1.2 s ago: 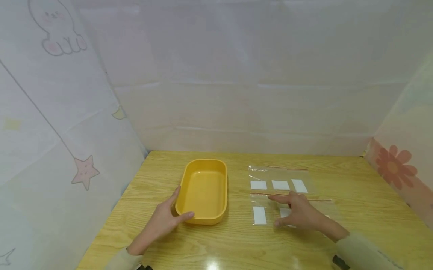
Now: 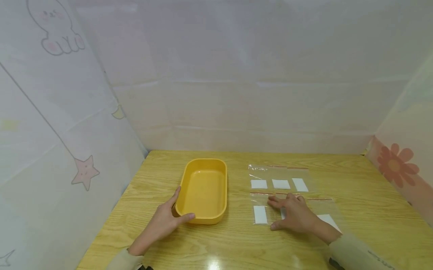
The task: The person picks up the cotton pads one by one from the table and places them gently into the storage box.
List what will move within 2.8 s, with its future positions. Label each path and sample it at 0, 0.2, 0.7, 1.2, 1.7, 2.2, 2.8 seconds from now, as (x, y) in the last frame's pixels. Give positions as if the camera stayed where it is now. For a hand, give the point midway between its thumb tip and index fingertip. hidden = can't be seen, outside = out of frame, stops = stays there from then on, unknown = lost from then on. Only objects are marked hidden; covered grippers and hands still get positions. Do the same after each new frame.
cotton pad in clear zip bag: (262, 211) (263, 211) (262, 210) (261, 211) (262, 213) (261, 207) (248, 190)
right hand: (273, 216) (273, 217) (271, 213) (270, 217) (270, 217) (270, 211) (258, 194)

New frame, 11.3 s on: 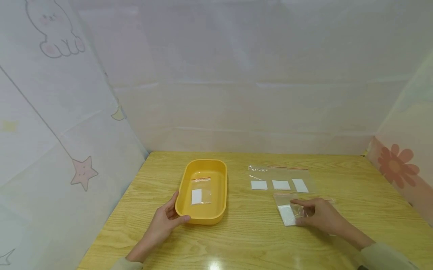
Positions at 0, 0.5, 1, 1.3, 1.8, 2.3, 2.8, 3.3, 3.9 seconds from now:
cotton pad in clear zip bag: (290, 211) (287, 207) (274, 201) (264, 196) (236, 182) (207, 184) (201, 188) (199, 191) (197, 194)
right hand: (297, 213) (296, 208) (283, 199) (273, 194) (241, 182) (210, 183) (203, 186) (199, 189) (205, 197)

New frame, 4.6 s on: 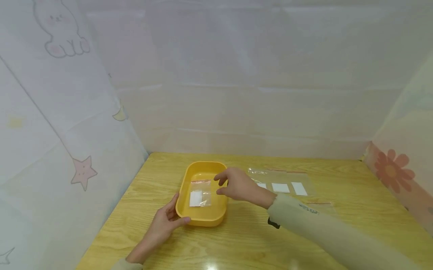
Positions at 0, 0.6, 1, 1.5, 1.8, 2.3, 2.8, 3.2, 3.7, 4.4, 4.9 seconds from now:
cotton pad in clear zip bag: (325, 209) (325, 209) (325, 209) (325, 209) (334, 224) (329, 221) (328, 220) stops
right hand: (220, 189) (271, 203) (299, 213) (329, 221) (338, 225) (330, 226) (334, 224) stops

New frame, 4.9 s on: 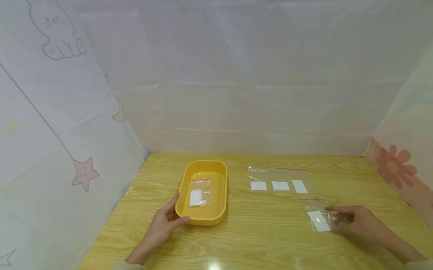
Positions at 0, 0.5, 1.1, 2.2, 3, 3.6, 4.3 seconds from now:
cotton pad in clear zip bag: (321, 218) (320, 218) (316, 214) (258, 186) (212, 180) (199, 187) (196, 194)
right hand: (334, 220) (332, 218) (330, 213) (269, 185) (219, 179) (203, 187) (205, 200)

